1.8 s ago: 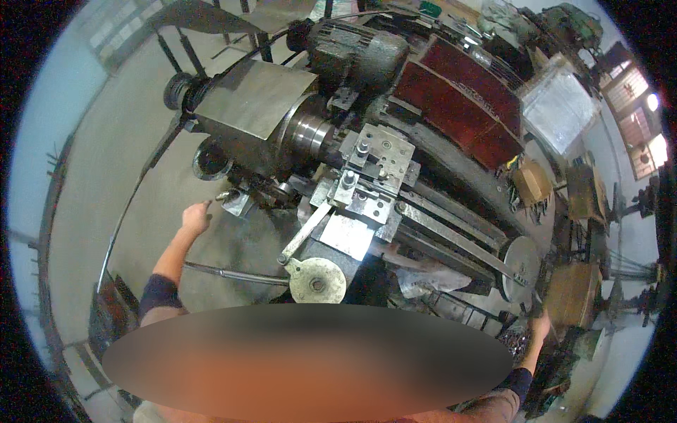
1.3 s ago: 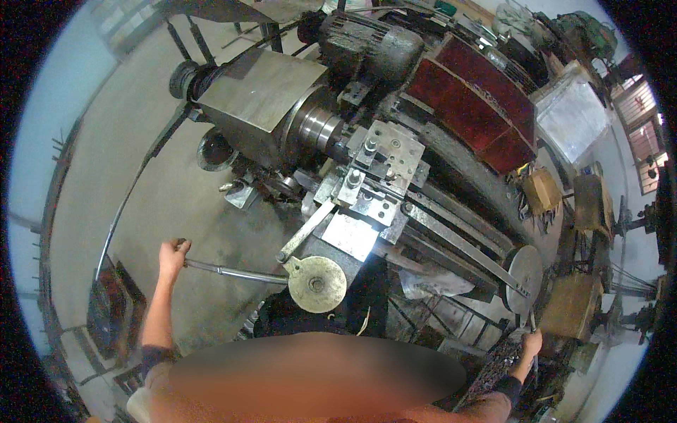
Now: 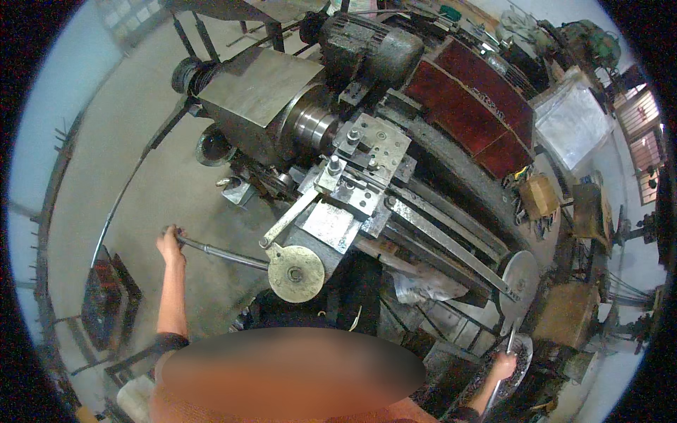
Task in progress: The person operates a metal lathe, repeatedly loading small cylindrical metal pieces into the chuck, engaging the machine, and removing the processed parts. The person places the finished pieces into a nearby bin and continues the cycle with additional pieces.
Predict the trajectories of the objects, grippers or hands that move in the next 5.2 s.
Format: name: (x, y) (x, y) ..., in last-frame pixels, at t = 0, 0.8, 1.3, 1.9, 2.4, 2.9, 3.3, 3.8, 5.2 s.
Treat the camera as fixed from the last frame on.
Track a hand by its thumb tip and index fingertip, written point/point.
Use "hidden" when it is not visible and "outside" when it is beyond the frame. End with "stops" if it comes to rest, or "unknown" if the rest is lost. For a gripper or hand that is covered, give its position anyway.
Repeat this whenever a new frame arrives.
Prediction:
steel feed lever on a brass disc: (220, 253) (243, 222) (245, 224) (228, 218) stops
steel feed lever on a gray disc: (506, 360) (491, 369) (515, 361) (514, 370) stops
long steel collet lever: (127, 186) (127, 186) (127, 186) (127, 186) (127, 186) (127, 186) (140, 199) (142, 216) (150, 207)
small switch handle: (222, 183) hidden hidden hidden (243, 188) hidden hidden hidden hidden
left hand: (172, 223)/(174, 221) (217, 168)/(214, 166) (220, 169)/(221, 167) (212, 180)/(209, 179) (244, 190)/(240, 192) (205, 185)/(205, 178) (134, 207)/(135, 214) (163, 236)/(156, 230) (299, 297)/(314, 291)
right hand: (503, 353)/(508, 356) (497, 356)/(500, 359) (520, 347)/(524, 352) (488, 351)/(504, 350) (477, 341)/(484, 334) (391, 203)/(388, 176) (315, 153)/(327, 141) (306, 252)/(310, 209) (310, 333)/(305, 311)

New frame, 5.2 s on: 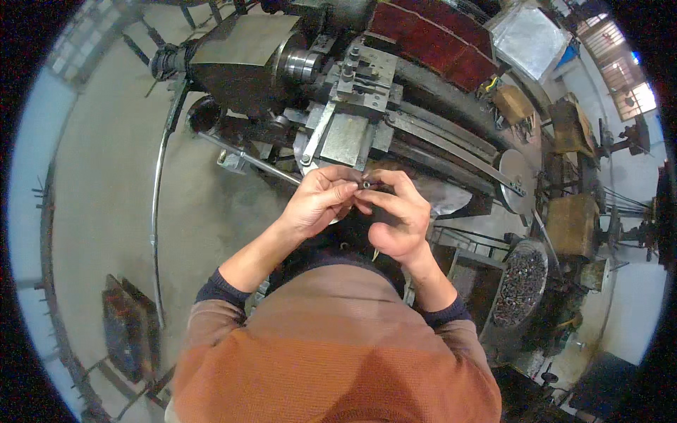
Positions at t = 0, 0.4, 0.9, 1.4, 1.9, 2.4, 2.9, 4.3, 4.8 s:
small hollow metal cylinder: (366, 185) (366, 185) (372, 179) (377, 170) hidden hidden hidden hidden hidden
thin flat metal gauge: (354, 184) (356, 184) (362, 180) (367, 174) (304, 164) hidden hidden (397, 189) (389, 185)
left hand: (355, 184)/(365, 177) (353, 184)/(367, 177) (357, 181)/(370, 175) (359, 176)/(370, 175) (292, 147)/(298, 147) (278, 145)/(273, 139) (275, 143)/(267, 137) (393, 182)/(397, 199) (389, 179)/(387, 197)
right hand: (375, 219)/(367, 192) (374, 223)/(366, 192) (377, 218)/(369, 187) (381, 202)/(374, 174) (450, 35)/(454, 15) (458, 276)/(465, 264) (440, 283)/(445, 283) (404, 233)/(405, 198) (405, 239)/(397, 194)

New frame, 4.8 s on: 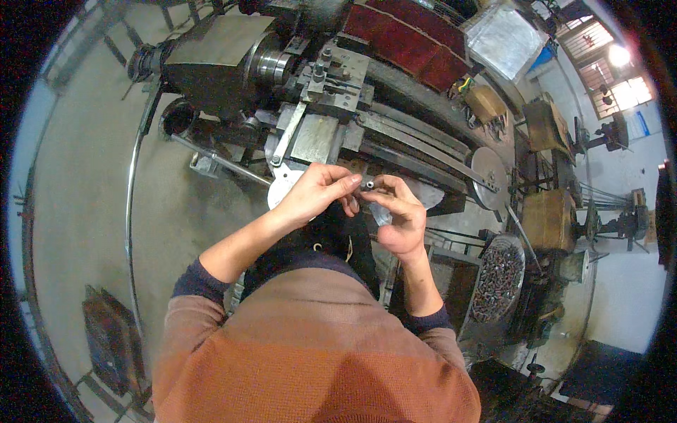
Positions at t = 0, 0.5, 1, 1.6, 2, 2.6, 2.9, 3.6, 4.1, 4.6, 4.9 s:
long steel collet lever: (131, 178) (131, 178) (131, 178) (131, 178) (131, 178) (131, 178) (127, 206) (88, 183) (102, 165) stops
steel tool slide with bolted tool holders: (338, 78) (338, 78) (338, 78) (338, 78) (338, 78) (338, 78) (338, 78) (338, 78) (338, 78) (338, 97) (333, 88)
small hollow metal cylinder: (369, 185) (365, 184) (353, 179) (339, 172) (296, 147) (297, 74) (297, 74) (298, 73) hidden hidden hidden
thin flat metal gauge: (360, 185) (356, 185) (344, 182) hidden hidden hidden hidden hidden hidden hidden hidden
left hand: (359, 178)/(359, 197) (356, 180)/(360, 194) (340, 175)/(356, 192) (333, 168)/(334, 182) (289, 146)/(287, 151) (127, 220)/(121, 207) (145, 225)/(133, 216) (88, 201)/(87, 198) (199, 168)/(195, 163) (176, 162)/(172, 161) (179, 135)/(184, 142)
right hand: (377, 238)/(368, 193) (369, 227)/(364, 194) (361, 216)/(355, 187) (343, 207)/(335, 182) (314, 170)/(299, 155) (308, 85)/(308, 78) (308, 86)/(303, 77) (306, 85)/(303, 76) (446, 160)/(445, 143) (515, 222)/(520, 216) (507, 234)/(510, 234)

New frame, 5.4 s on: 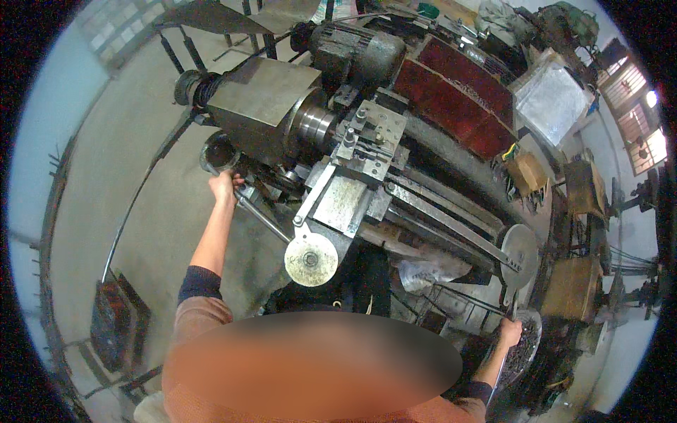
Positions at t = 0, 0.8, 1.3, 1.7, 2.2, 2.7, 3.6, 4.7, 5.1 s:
steel feed lever on a brass disc: (254, 210) (230, 257) (233, 252) (230, 250) (234, 245) stops
steel feed lever on a gray disc: (513, 326) (518, 334) (514, 336) (528, 318) (549, 312) stops
long steel collet lever: (136, 196) (136, 196) (136, 196) (136, 196) (136, 196) (136, 196) (164, 200) (168, 172) (165, 169)
steel tool slide with bolted tool holders: (369, 143) (366, 159) (368, 162) (363, 159) (376, 169) (382, 166) hidden (370, 158) (370, 158)
left hand: (230, 170)/(232, 172) (184, 244)/(187, 243) (184, 236)/(186, 235) (179, 236)/(181, 236) (228, 194)/(224, 187) (235, 195)/(233, 190) (169, 220)/(159, 226) (171, 188)/(173, 188) (169, 189)/(171, 186)
right hand: (508, 321)/(512, 324) (514, 326)/(518, 331) (509, 328)/(515, 330) (523, 308)/(532, 304) (531, 308)/(545, 298) (528, 283)/(536, 275) (331, 130)/(338, 124) (429, 350)/(436, 347) (427, 345)/(434, 343)

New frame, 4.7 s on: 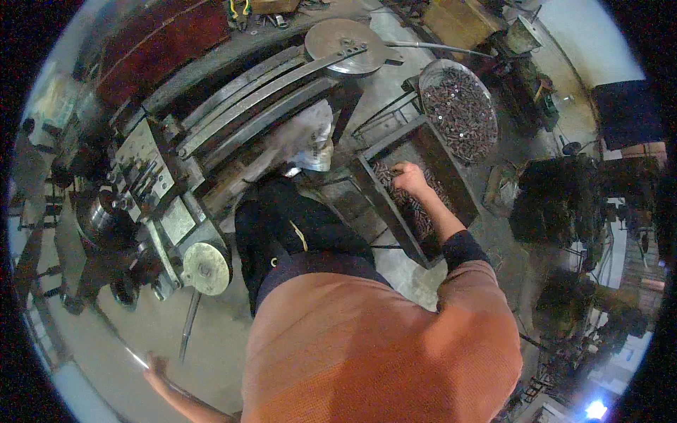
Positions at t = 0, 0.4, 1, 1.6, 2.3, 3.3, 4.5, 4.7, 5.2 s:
steel feed lever on a brass disc: (189, 323) (189, 323) (189, 323) (189, 323) (189, 323) (189, 323) (204, 322) (210, 326) (204, 329)
steel feed lever on a gray disc: (444, 47) (444, 47) (444, 47) (444, 47) hidden hidden (445, 50) (448, 68) (439, 99)
long steel collet lever: (131, 352) (131, 353) (148, 373) (148, 373) (148, 373) (140, 383) (146, 388) stops
steel tool slide with bolted tool holders: (144, 169) (144, 169) (144, 169) (144, 169) hidden hidden (168, 154) (170, 158) (165, 160)
small hollow metal cylinder: hidden hidden (299, 170) (215, 225) (119, 184) (122, 180) hidden hidden hidden
left hand: (147, 353)/(149, 350) (149, 354)/(148, 350) (157, 280)/(149, 267) (209, 228)/(223, 230) (154, 387)/(146, 381) (152, 398)/(149, 397) (183, 345)/(187, 349) (186, 353)/(192, 356) (170, 357)/(174, 356)
right hand: (395, 178)/(398, 169) (389, 176)/(392, 168) (346, 220)/(309, 174) (242, 263)/(216, 236) (126, 181)/(123, 174) (122, 183)/(124, 175) (428, 54)/(428, 45) (435, 72)/(438, 65) (427, 97)/(431, 91)

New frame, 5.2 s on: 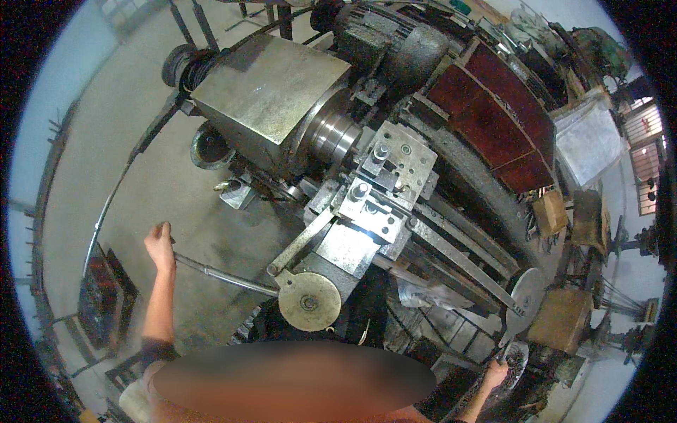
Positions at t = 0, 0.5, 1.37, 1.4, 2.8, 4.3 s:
steel feed lever on a brass disc: (222, 276) (220, 273) (243, 232) (244, 233) (244, 223) (244, 223)
steel feed lever on a gray disc: (497, 369) (507, 363) (497, 372) (497, 372) (531, 370) (531, 370)
long steel collet lever: (117, 185) (117, 185) (117, 185) (117, 185) (117, 185) (151, 211)
left hand: (166, 223)/(168, 225) (164, 226)/(166, 224) (216, 161)/(214, 156) (216, 160)/(215, 156) (227, 194)/(225, 182) (153, 229)/(148, 235)
right hand: (496, 361)/(502, 360) (505, 355)/(512, 355) (496, 363)/(499, 366) (496, 363)/(499, 367) (476, 354)/(484, 346) (333, 166)/(339, 154)

